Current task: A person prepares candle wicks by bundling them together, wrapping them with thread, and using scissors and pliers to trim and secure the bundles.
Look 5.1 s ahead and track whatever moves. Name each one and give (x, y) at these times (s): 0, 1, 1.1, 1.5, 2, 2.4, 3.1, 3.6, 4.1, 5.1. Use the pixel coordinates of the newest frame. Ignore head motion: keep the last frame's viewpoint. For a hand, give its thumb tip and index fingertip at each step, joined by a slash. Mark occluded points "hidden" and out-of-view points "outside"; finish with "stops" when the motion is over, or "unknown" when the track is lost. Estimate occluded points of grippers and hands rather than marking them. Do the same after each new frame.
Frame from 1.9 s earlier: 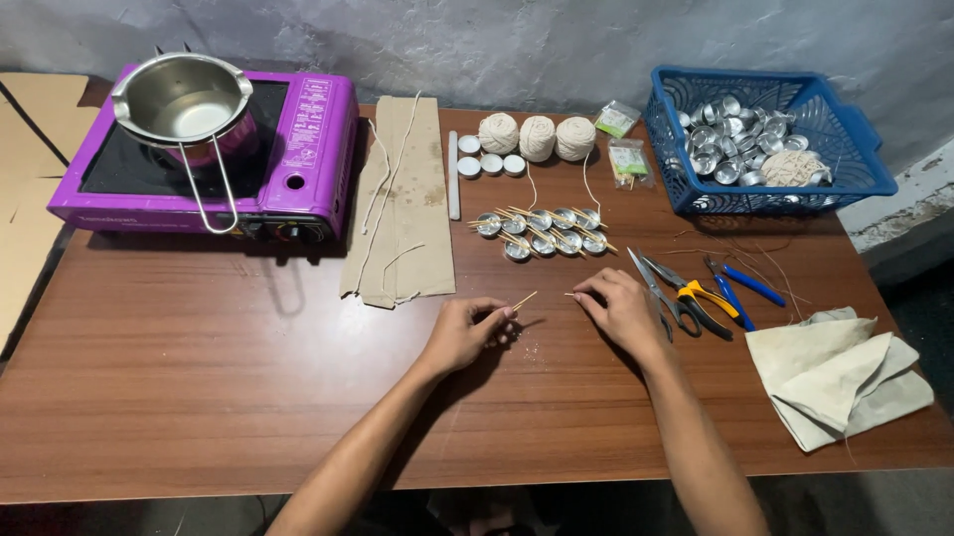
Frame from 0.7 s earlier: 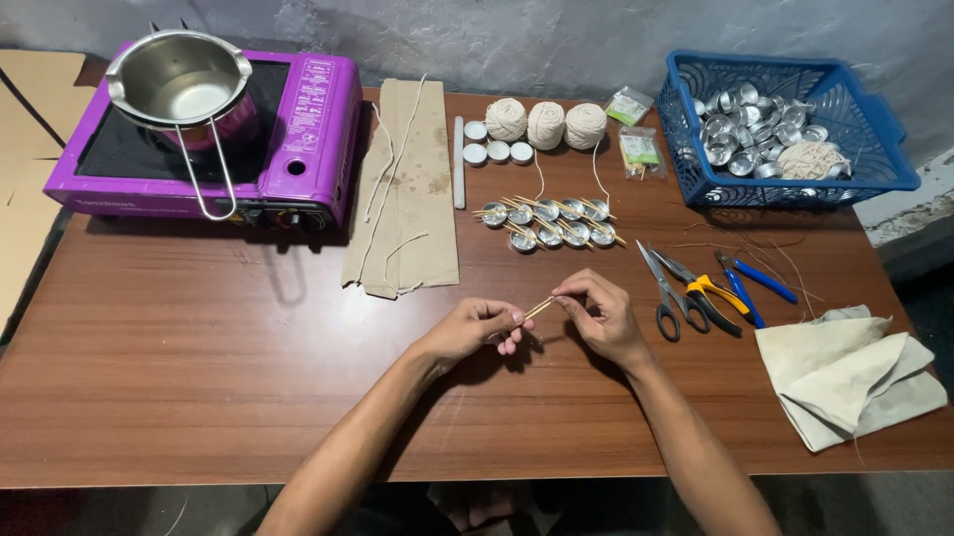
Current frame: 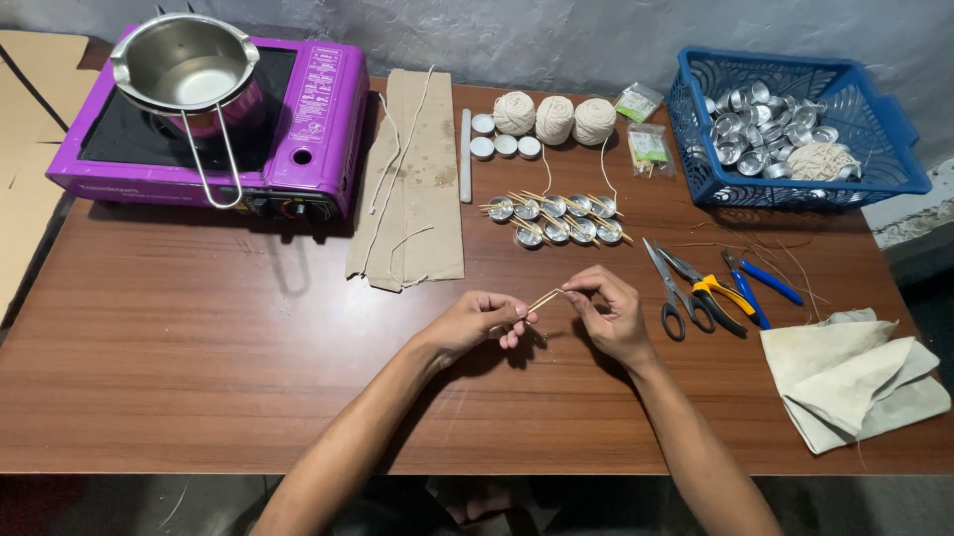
pair of wooden toothpicks: (538, 302) (537, 305) (539, 305) (539, 307) (538, 307) (540, 307) (531, 313) (529, 322) (540, 319) (541, 318)
short white wick piece: (560, 292) (546, 303) (544, 305) (538, 308) (536, 310) (534, 311) (532, 315) (530, 323) (541, 320) (544, 319)
left hand: (529, 308)/(534, 319) (527, 311)/(531, 319) (528, 311)/(532, 319) (527, 311)/(533, 315) (528, 312)/(534, 311) (528, 311)/(534, 313) (527, 313)/(532, 317) (527, 320)/(534, 327) (537, 333)/(539, 331) (526, 329)/(534, 319)
right hand: (566, 290)/(562, 288) (545, 302)/(544, 301) (542, 304)/(541, 304) (539, 306)/(535, 305) (538, 308)/(539, 303) (538, 311)/(544, 296) (537, 314)/(536, 309) (541, 332)/(534, 328) (547, 325)/(538, 323) (551, 322)/(546, 318)

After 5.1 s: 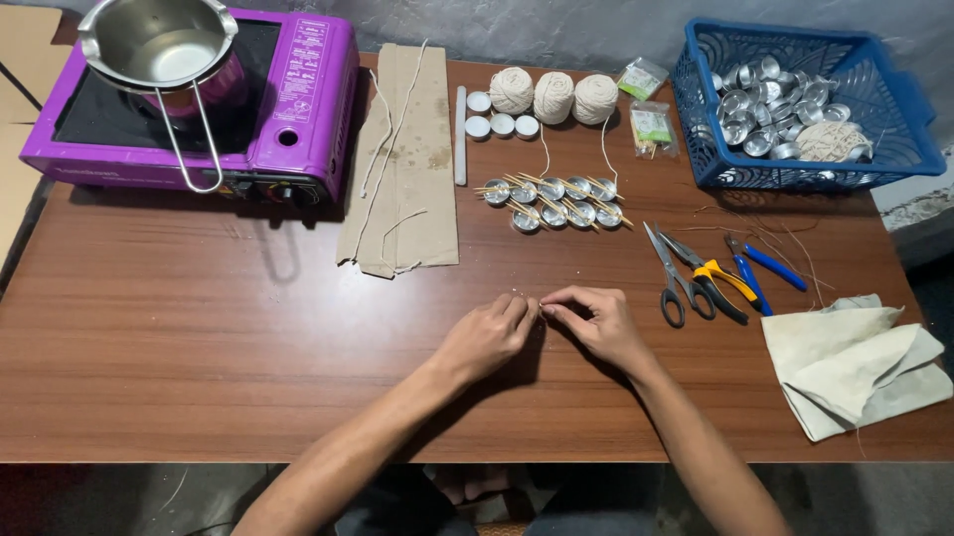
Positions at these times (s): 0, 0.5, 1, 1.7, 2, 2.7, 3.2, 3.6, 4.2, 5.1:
thin copper-colored thread: hidden hidden hidden hidden hidden hidden hidden hidden (752, 201) (719, 220)
left hand: (521, 315)/(530, 305) (528, 315)/(536, 310) (525, 317)/(534, 315) (528, 322)/(529, 320) (536, 325)/(542, 320) (537, 321)/(537, 326) stops
right hand: (547, 308)/(541, 304) (541, 317)/(534, 309) (540, 317)/(533, 315) (542, 318)/(536, 314) (546, 317)/(540, 313) (683, 238)/(678, 229) (693, 240)/(691, 234) (711, 227)/(710, 221) (747, 203)/(760, 193) (723, 227)/(729, 221)

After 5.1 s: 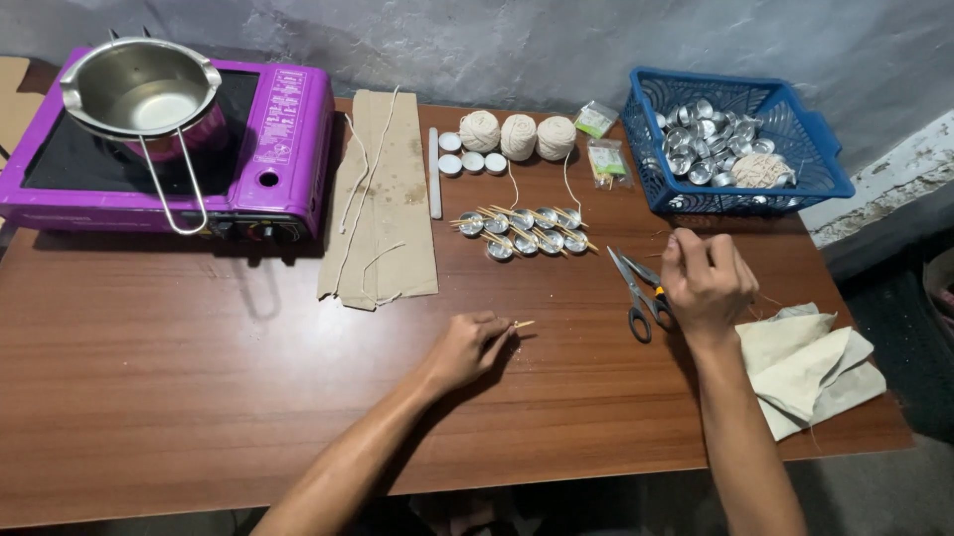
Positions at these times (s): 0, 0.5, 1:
thin copper-colored thread: (674, 238) (578, 330) (639, 353)
left hand: (513, 335)/(515, 342) (505, 321)/(512, 323) (510, 326)/(514, 328)
right hand: (678, 244)/(682, 239) (564, 310)/(561, 301) (557, 310)/(555, 310)

